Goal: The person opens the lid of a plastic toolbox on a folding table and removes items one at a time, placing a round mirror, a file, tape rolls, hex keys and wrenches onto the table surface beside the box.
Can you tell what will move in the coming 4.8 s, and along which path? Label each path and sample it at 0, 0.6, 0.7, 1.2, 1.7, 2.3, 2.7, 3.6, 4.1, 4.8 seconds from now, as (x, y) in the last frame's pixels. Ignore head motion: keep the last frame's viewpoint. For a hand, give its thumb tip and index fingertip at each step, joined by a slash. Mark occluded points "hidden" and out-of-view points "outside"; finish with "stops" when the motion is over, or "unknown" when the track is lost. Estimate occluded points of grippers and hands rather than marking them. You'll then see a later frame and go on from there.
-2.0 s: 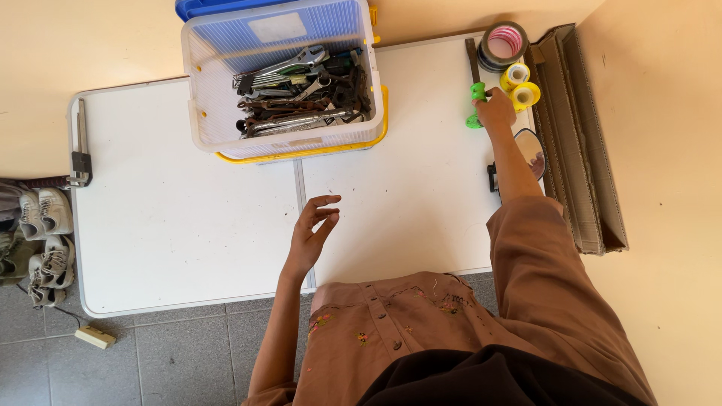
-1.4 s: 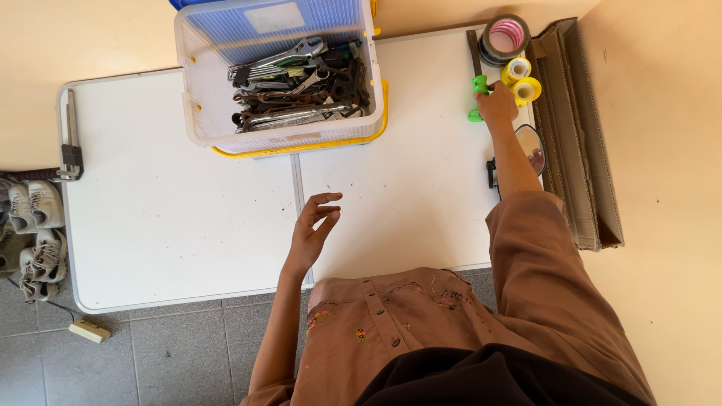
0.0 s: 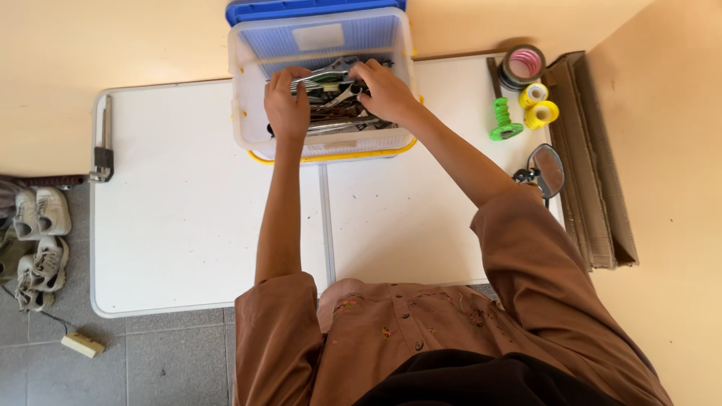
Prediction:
black Y-shaped socket wrench: hidden hidden (348, 79) (338, 80) (318, 61) (294, 55) (245, 60) (225, 71) (182, 110) (170, 89)
chrome L-shaped socket wrench: (333, 124) (333, 124) (333, 124) (333, 124) (333, 124) (333, 124) (322, 119) (317, 97) (292, 56) (297, 51)
left hand: (298, 83)/(304, 74) (300, 89)/(308, 85) (304, 89)/(313, 86) (335, 98)/(322, 89) (306, 76)/(303, 87) (284, 76)/(287, 82) (253, 86)/(263, 87) (245, 95)/(246, 87) (214, 114)/(215, 111) (193, 120)/(205, 114)
right hand: (361, 97)/(353, 77) (363, 85)/(364, 70) (358, 79)/(361, 65) (352, 58)/(353, 54) (336, 96)/(343, 78) (355, 130)/(351, 117) (349, 114)/(353, 108) (341, 101)/(352, 88) (328, 77)/(348, 75) (355, 75)/(379, 75)

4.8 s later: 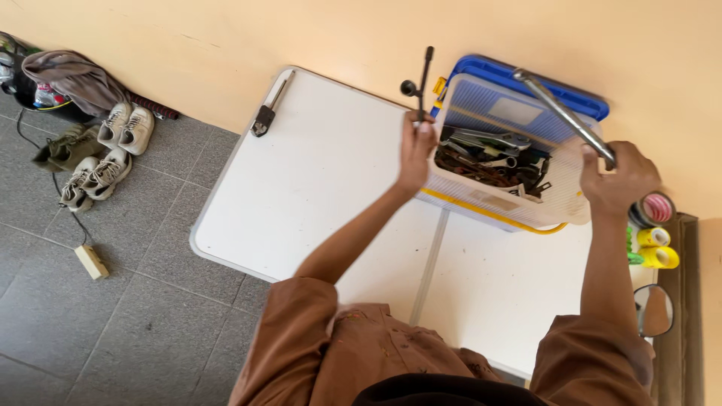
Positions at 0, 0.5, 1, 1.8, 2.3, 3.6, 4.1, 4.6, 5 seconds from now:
black Y-shaped socket wrench: (421, 92) (284, 141) (280, 144) (309, 113) (315, 96) (310, 86) (310, 86) (312, 83) (299, 78)
chrome L-shaped socket wrench: (562, 113) (503, 166) (425, 163) (347, 191) (381, 210) (367, 202) (370, 203) (366, 197) (363, 197)
left hand: (424, 125)/(429, 123) (292, 158)/(291, 161) (290, 157)/(285, 159) (323, 129)/(316, 130) (323, 122)/(319, 111) (326, 111)/(313, 104) (328, 110)/(316, 106) (327, 119)/(318, 104) (311, 123)/(303, 105)
right hand: (587, 151)/(605, 161) (528, 196)/(543, 199) (466, 201)/(479, 208) (401, 232)/(416, 241) (417, 253)/(427, 262) (405, 248)/(415, 257) (407, 248)/(416, 256) (404, 240)/(413, 247) (402, 239)/(411, 246)

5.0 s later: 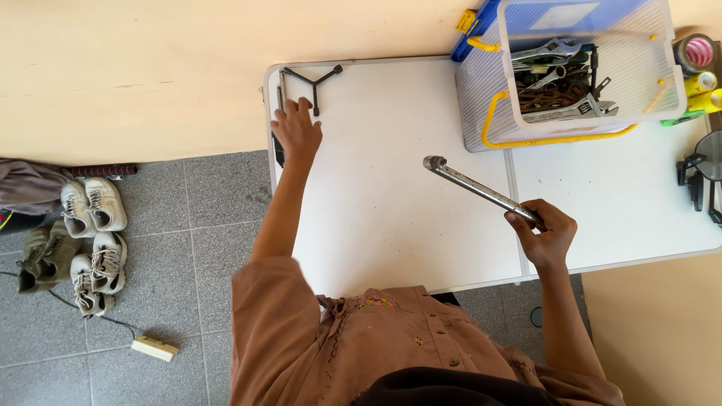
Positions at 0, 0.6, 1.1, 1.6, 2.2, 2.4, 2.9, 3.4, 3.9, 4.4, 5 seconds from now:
chrome L-shaped socket wrench: (483, 191) (452, 178) (451, 185) (388, 173) (346, 180) (354, 196) (346, 175) (339, 155) (311, 132) (309, 130) (304, 130)
hex key set in black holder: (278, 140) (289, 134) stops
left hand: (318, 123)/(303, 107) (303, 158)/(280, 147) (305, 154)/(283, 142) (370, 173)/(362, 157) (355, 188)/(357, 164) (366, 199)/(367, 174) (351, 178)/(370, 176) (347, 171)/(336, 150) (322, 153)/(315, 139) (322, 166)/(316, 154) (316, 205)/(310, 197)
right hand: (509, 209)/(518, 211) (479, 194)/(489, 199) (478, 200)/(488, 204) (417, 194)/(426, 201) (427, 142)/(394, 150) (405, 156)/(398, 185) (369, 213)/(360, 224) (354, 200)/(355, 205) (329, 175)/(335, 181) (328, 170)/(332, 177) (315, 177)/(322, 173)

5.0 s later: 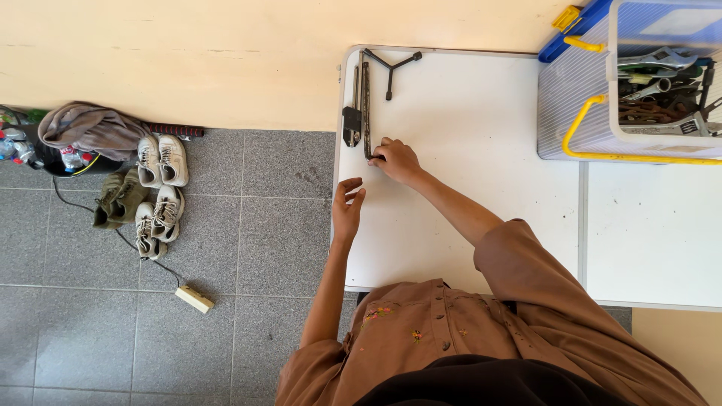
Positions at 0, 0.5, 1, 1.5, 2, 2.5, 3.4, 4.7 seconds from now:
large silver adjustable wrench: (668, 127) (668, 127) (668, 127) (668, 127) (668, 127) (668, 127) (677, 123) outside
left hand: (363, 190)/(359, 181) (353, 204)/(348, 195) (353, 203)/(349, 195) (416, 185)/(415, 175) (542, 154)/(546, 143) (653, 73)/(663, 63) (622, 75)/(630, 69) (650, 97)/(622, 97)
right hand: (366, 161)/(374, 159) (363, 164)/(373, 155) (372, 169)/(372, 154) (439, 205)/(440, 182) (652, 149)/(651, 138) (633, 133)/(642, 109) (646, 125)/(651, 113) outside

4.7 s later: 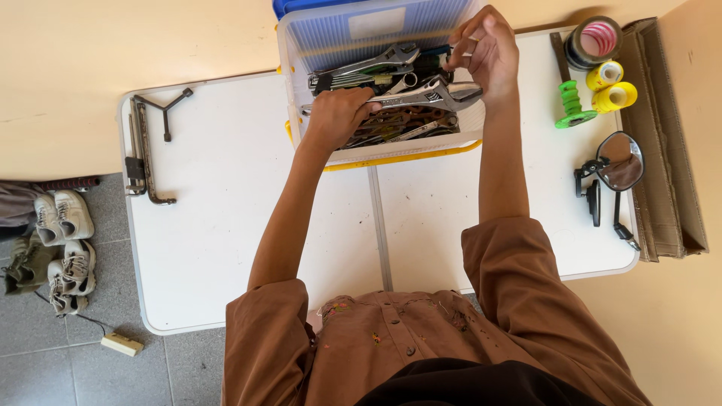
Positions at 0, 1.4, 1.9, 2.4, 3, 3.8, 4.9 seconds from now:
large silver adjustable wrench: (397, 100) (214, 67) (213, 69) (217, 72) (162, 115) (252, 156) (281, 149)
smaller silver adjustable wrench: (372, 62) (362, 72) (375, 70) (410, 68) (429, 155) (388, 192) (428, 215)
left hand: (380, 103)/(363, 104) (243, 81)/(265, 79) (247, 82)/(270, 80) (256, 78)/(279, 79) (205, 109)/(225, 110) (278, 149)/(294, 161) (305, 149)/(293, 136)
right hand: (485, 17)/(470, 32) (404, 89)/(408, 61) (407, 72)/(423, 67) (470, 73)/(464, 80) (536, 198)/(510, 174) (490, 227)/(470, 203) (521, 261)/(503, 223)

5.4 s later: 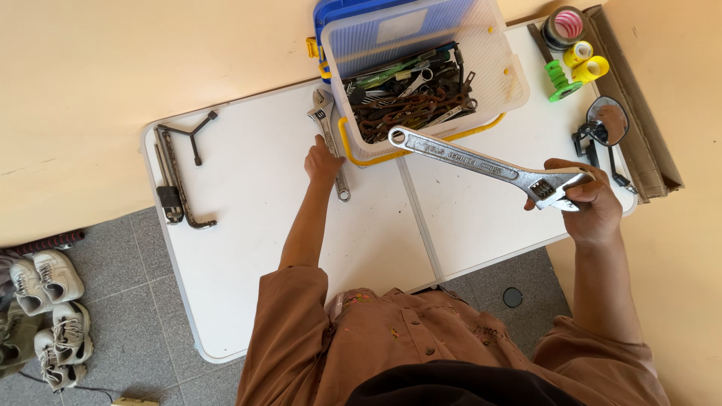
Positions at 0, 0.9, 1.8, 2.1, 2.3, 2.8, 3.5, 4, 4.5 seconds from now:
smaller silver adjustable wrench: (494, 169) (474, 172) (466, 188) (446, 185) (392, 182) (316, 183) (307, 162) (313, 152) (317, 155)
left hand: (347, 161)/(323, 143) (351, 168)/(329, 150) (351, 165)/(329, 148) (332, 154)/(318, 139) (325, 189)/(304, 162) (315, 204)/(317, 204) (310, 161)/(308, 164) (318, 155)/(310, 155) (325, 162)/(310, 148)
right hand: (581, 194)/(549, 170) (559, 189)/(528, 164) (547, 207)/(519, 181) (512, 196)/(492, 173) (439, 183)/(430, 173) (365, 160)/(351, 153) (454, 171)/(441, 164) (464, 176)/(450, 169) (465, 177)/(453, 170)

